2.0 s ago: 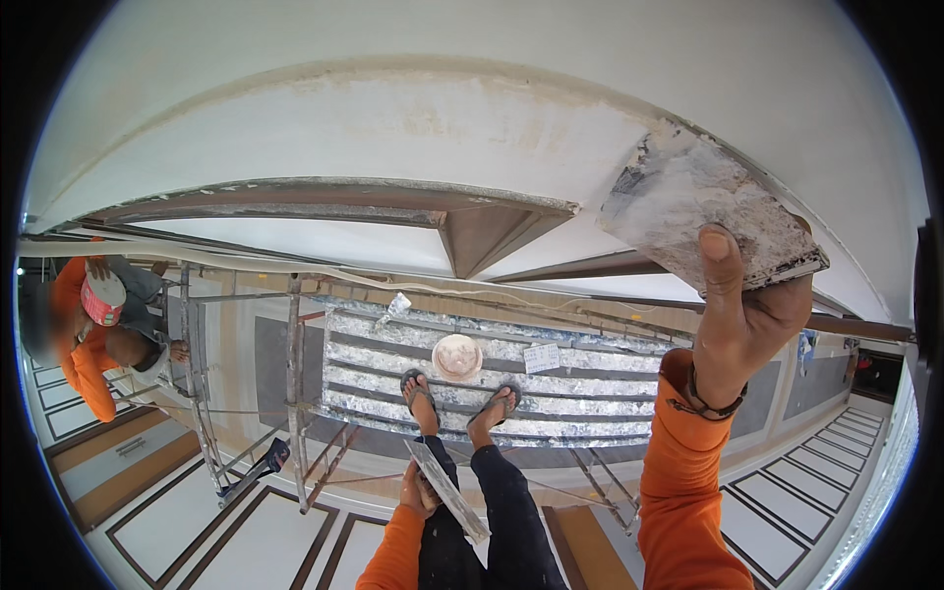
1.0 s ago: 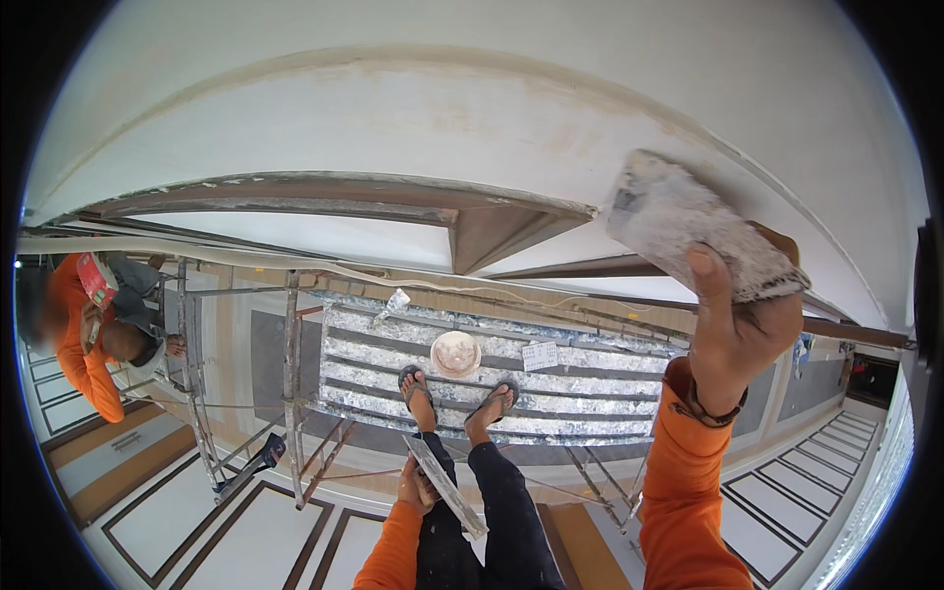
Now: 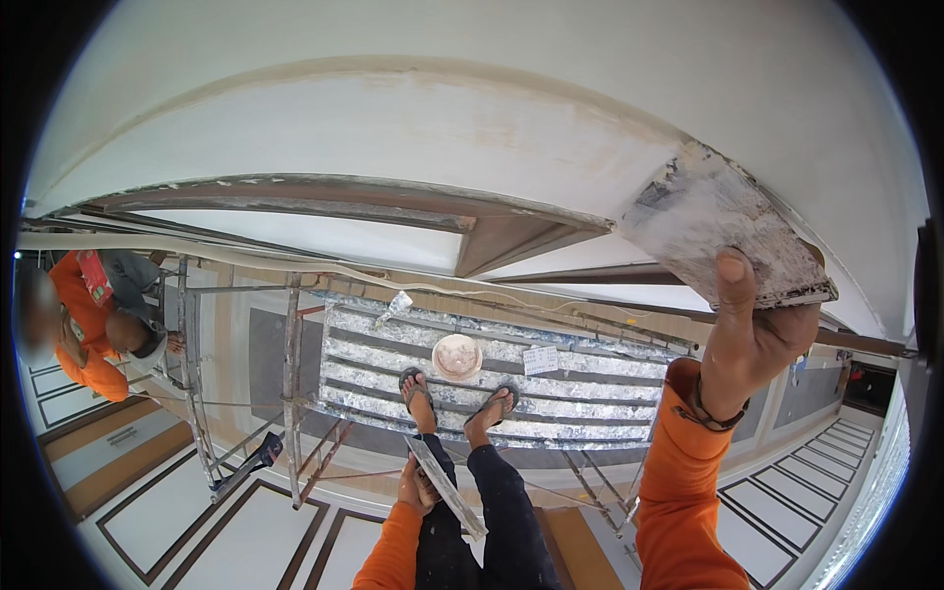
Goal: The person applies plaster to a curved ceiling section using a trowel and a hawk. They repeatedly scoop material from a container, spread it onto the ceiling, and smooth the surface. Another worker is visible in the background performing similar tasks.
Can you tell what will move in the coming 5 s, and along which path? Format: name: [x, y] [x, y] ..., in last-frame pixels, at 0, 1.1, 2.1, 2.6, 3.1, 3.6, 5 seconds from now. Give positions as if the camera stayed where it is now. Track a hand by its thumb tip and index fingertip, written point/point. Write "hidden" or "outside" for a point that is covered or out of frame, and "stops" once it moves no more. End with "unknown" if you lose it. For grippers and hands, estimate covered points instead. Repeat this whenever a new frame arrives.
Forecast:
plaster-covered flat scraper blade: [720, 230] [670, 231] [691, 220] [654, 219] [624, 200] [660, 206] [564, 168]
left hand: [410, 452]/[419, 477] [409, 452]/[418, 474] [406, 451]/[415, 470] [404, 449]/[412, 471] [403, 448]/[412, 468] [399, 448]/[410, 467] [394, 448]/[400, 472]
right hand: [725, 261]/[756, 235] [664, 256]/[701, 233] [693, 247]/[737, 222] [646, 247]/[688, 225] [618, 230]/[666, 208] [664, 231]/[712, 213] [567, 208]/[631, 165]

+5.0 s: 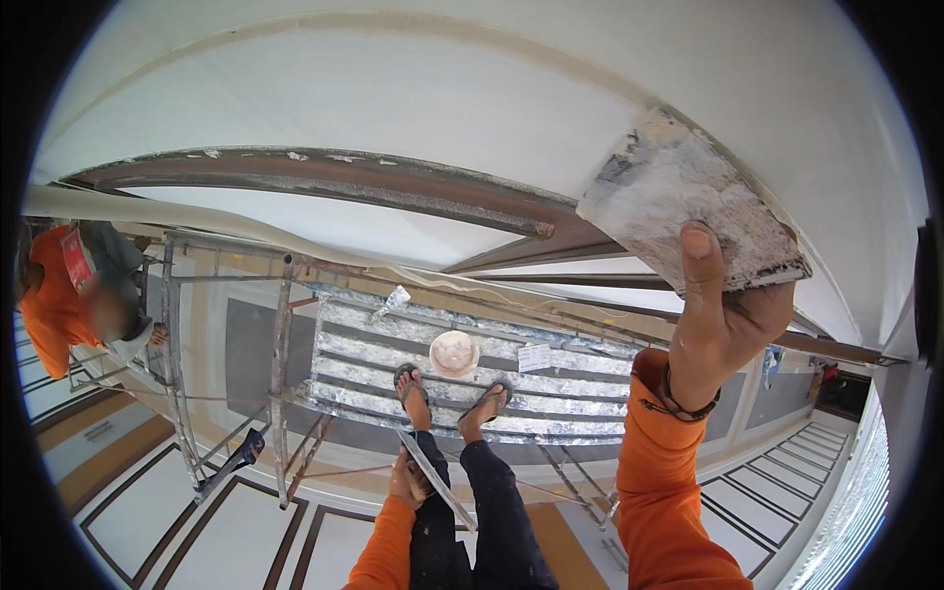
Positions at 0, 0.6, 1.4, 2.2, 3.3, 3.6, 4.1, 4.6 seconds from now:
plaster-covered flat scraper blade: [684, 204] [688, 211] [653, 187] [625, 168] [590, 384] [544, 458] [510, 478] [545, 470]
steel trowel with wooden handle: [437, 479] [428, 478] [424, 473] [417, 470] [436, 448] [448, 422] [494, 410] [546, 409]
left hand: [401, 446]/[409, 470] [392, 448]/[400, 472] [386, 442]/[395, 466] [378, 440]/[389, 462] [388, 412]/[404, 438] [443, 418]/[452, 423] [510, 417]/[510, 407] [415, 246]/[373, 185]
right hand: [690, 237]/[729, 210] [689, 235]/[716, 222] [656, 221]/[698, 196] [620, 189]/[665, 169] [603, 376]/[601, 356] [555, 447]/[539, 431] [519, 468]/[501, 441] [556, 459]/[541, 440]

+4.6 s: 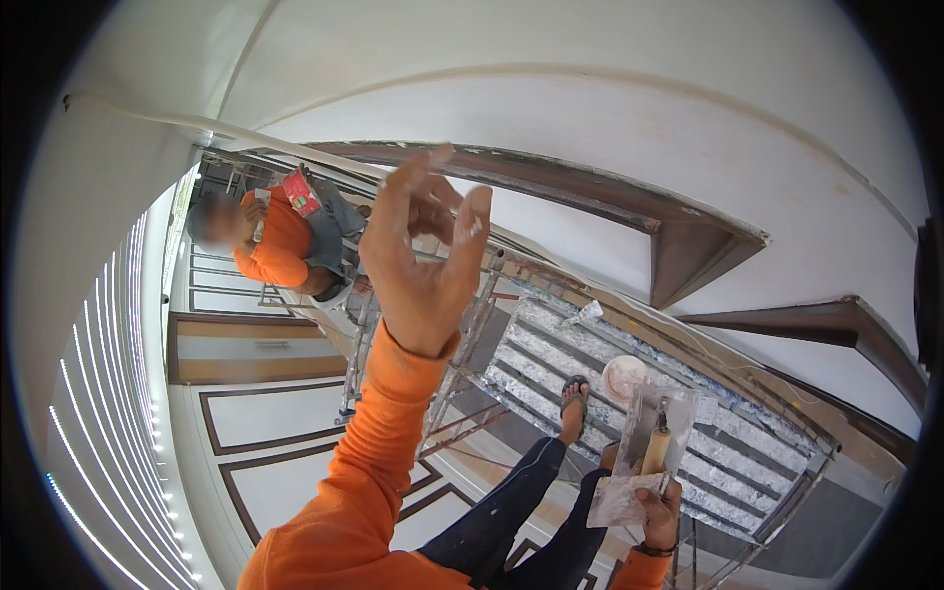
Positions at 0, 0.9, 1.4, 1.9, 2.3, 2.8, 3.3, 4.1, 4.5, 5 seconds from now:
plaster-covered flat scraper blade: [624, 500] [599, 499] [593, 497] [588, 494] [580, 493] [576, 492] [579, 493] [588, 498] stops
steel trowel with wooden handle: [656, 440] [628, 442] [620, 443] [612, 442] [605, 441] [602, 442] [606, 445] [617, 450] stops
left hand: [487, 201]/[451, 159] [482, 130]/[435, 84] [511, 193]/[468, 203] [506, 171]/[465, 186] [537, 189]/[486, 195] [581, 218]/[530, 216] [623, 232]/[568, 224] [686, 248]/[629, 242] [701, 241]/[641, 245] [747, 267]/[687, 275]
right hand: [638, 493]/[639, 470] [610, 488]/[613, 471] [604, 486]/[608, 471] [597, 485]/[602, 471] [589, 485]/[595, 467] [585, 484]/[592, 467] [587, 486]/[594, 471] [595, 491]/[601, 475] [595, 492]/[600, 478] [600, 495]/[607, 483]

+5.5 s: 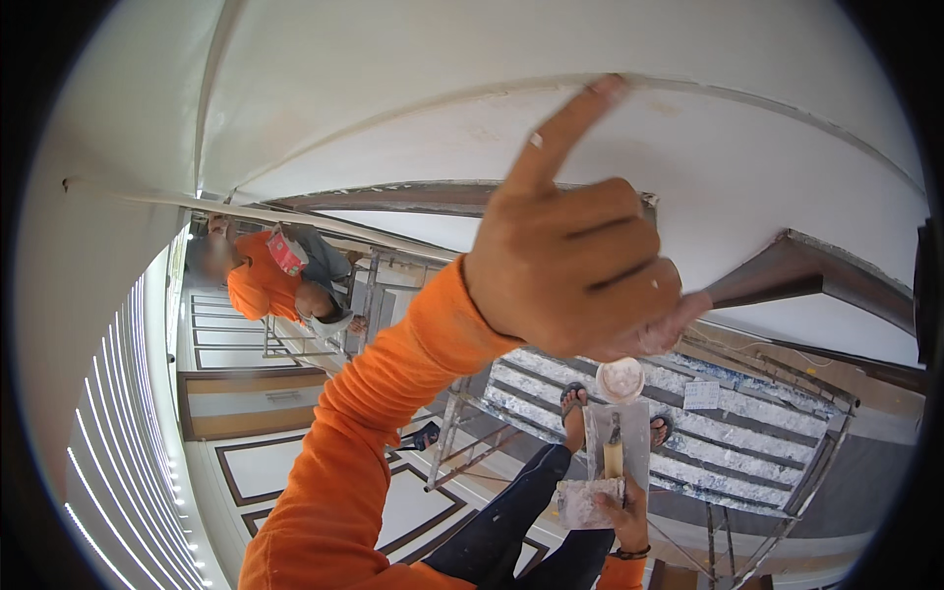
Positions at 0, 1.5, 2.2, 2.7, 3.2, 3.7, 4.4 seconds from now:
left hand: [676, 280]/[630, 284] [581, 150]/[447, 92] [661, 178]/[573, 90] [662, 171]/[583, 88] [623, 175]/[551, 109] [645, 183]/[593, 104] [673, 179]/[594, 93]

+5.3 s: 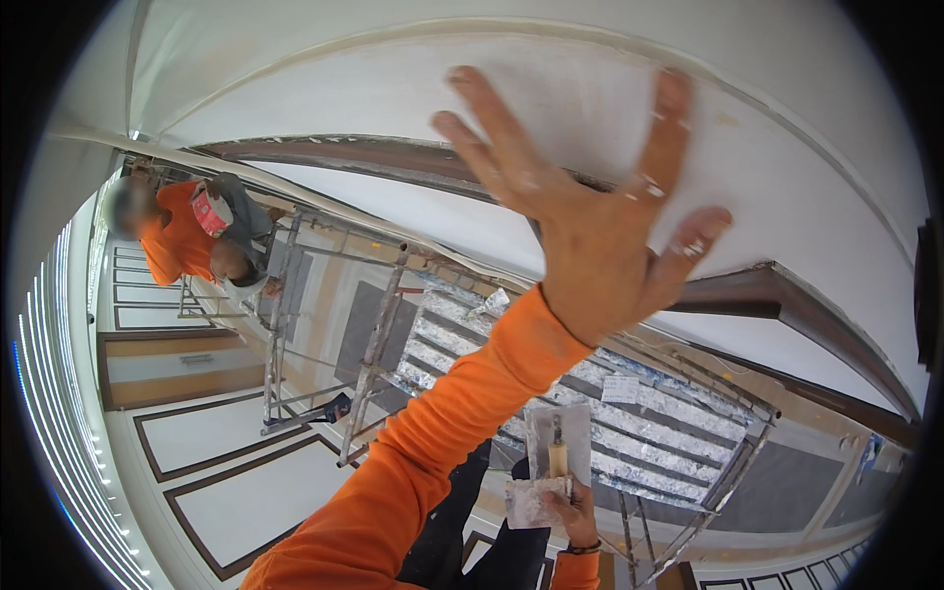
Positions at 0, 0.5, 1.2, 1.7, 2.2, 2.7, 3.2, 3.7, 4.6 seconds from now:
plaster-covered flat scraper blade: [537, 501] [536, 503] [537, 503] [538, 506] [536, 503] [532, 504] [519, 503] [510, 500] [523, 503]
steel trowel with wooden handle: [558, 451] [556, 451] [558, 452] [556, 455] [555, 453] [550, 453] [535, 451] [522, 450] [547, 456]
left hand: [677, 226]/[653, 144] [701, 215]/[663, 118] [695, 220]/[663, 128] [704, 211]/[637, 107] [645, 162]/[540, 78] [452, 104]/[338, 57] [321, 106]/[254, 86] [251, 112]/[223, 103] [604, 147]/[464, 57]
right hand: [543, 496]/[545, 476] [543, 495]/[545, 480] [544, 496]/[547, 478] [545, 495]/[547, 484] [544, 493]/[545, 480] [540, 494]/[542, 482] [529, 491]/[528, 485] [517, 488]/[517, 483] [532, 494]/[533, 487]

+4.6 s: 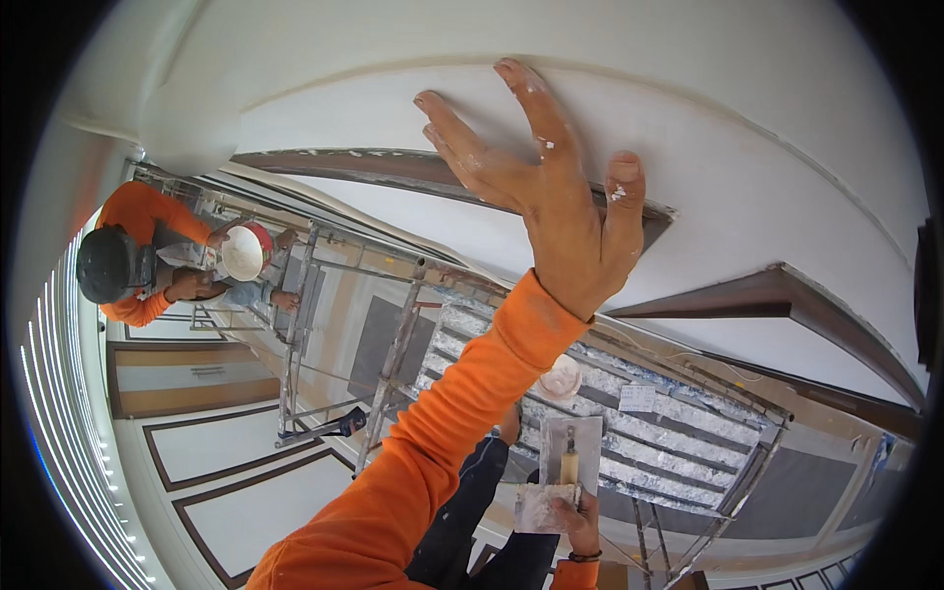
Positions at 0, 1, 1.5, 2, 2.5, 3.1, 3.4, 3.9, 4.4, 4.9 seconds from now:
plaster-covered flat scraper blade: [546, 509] [568, 511] [561, 512] [553, 511] [543, 506] [550, 505] [550, 501] [570, 496] [547, 491] [544, 476]
steel trowel with wooden handle: [569, 462] [594, 467] [591, 468] [583, 468] [574, 465] [583, 467] [584, 463] [608, 456] [591, 437] [527, 405]
left hand: [631, 161]/[508, 79] [574, 149]/[477, 78] [647, 162]/[551, 86] [740, 263]/[704, 153] [714, 207]/[634, 116] [748, 235]/[690, 141] [699, 243]/[662, 161] [563, 425]/[572, 420] [568, 453]/[574, 447] [536, 426]/[525, 424]
right hand: [555, 500]/[555, 493] [579, 502]/[580, 495] [572, 504]/[573, 499] [564, 502]/[567, 496] [556, 499]/[555, 494] [563, 499]/[563, 496] [563, 497]/[568, 489] [586, 493]/[583, 483] [561, 486]/[563, 461] [561, 469]/[545, 443]

